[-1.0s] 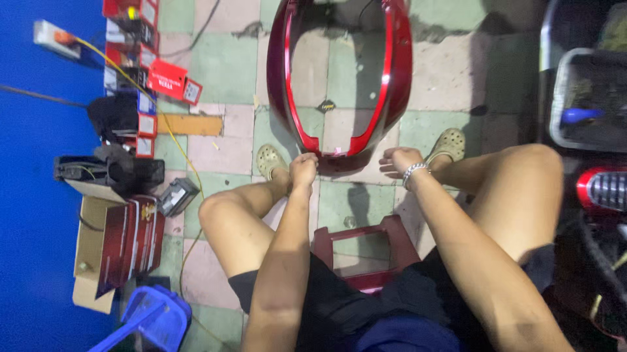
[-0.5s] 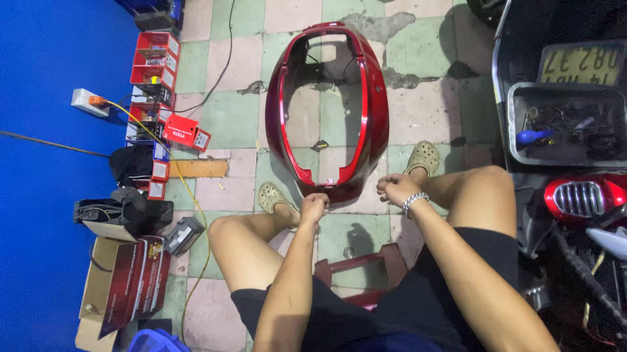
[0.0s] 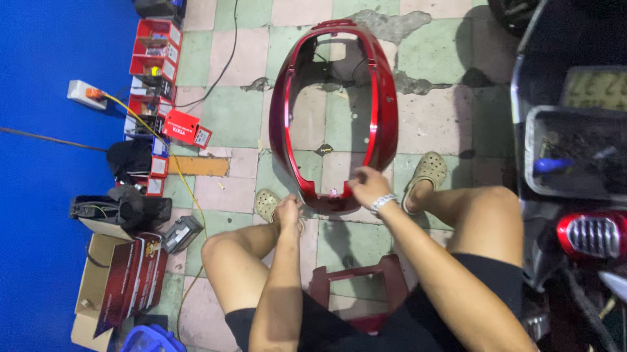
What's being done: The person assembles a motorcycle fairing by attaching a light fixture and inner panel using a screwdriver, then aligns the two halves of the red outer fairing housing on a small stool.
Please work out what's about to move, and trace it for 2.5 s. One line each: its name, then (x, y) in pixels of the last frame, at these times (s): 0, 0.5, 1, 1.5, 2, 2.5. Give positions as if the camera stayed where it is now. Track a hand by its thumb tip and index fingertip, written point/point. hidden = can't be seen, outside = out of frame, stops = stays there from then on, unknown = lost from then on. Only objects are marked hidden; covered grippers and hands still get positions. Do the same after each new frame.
red motorcycle fairing housing: (333, 117) (335, 103) (339, 100) (352, 90) (345, 58) (377, 71)
left hand: (296, 196)/(298, 193) (279, 183)/(287, 185) (274, 208)/(283, 212) (319, 192)/(336, 187) (306, 138)/(306, 135) (345, 132)/(342, 127)
right hand: (351, 182)/(356, 173) (284, 141)/(290, 144) (299, 138)/(303, 144) (327, 84)/(333, 83) (406, 22)/(400, 22) (411, 144)/(392, 133)

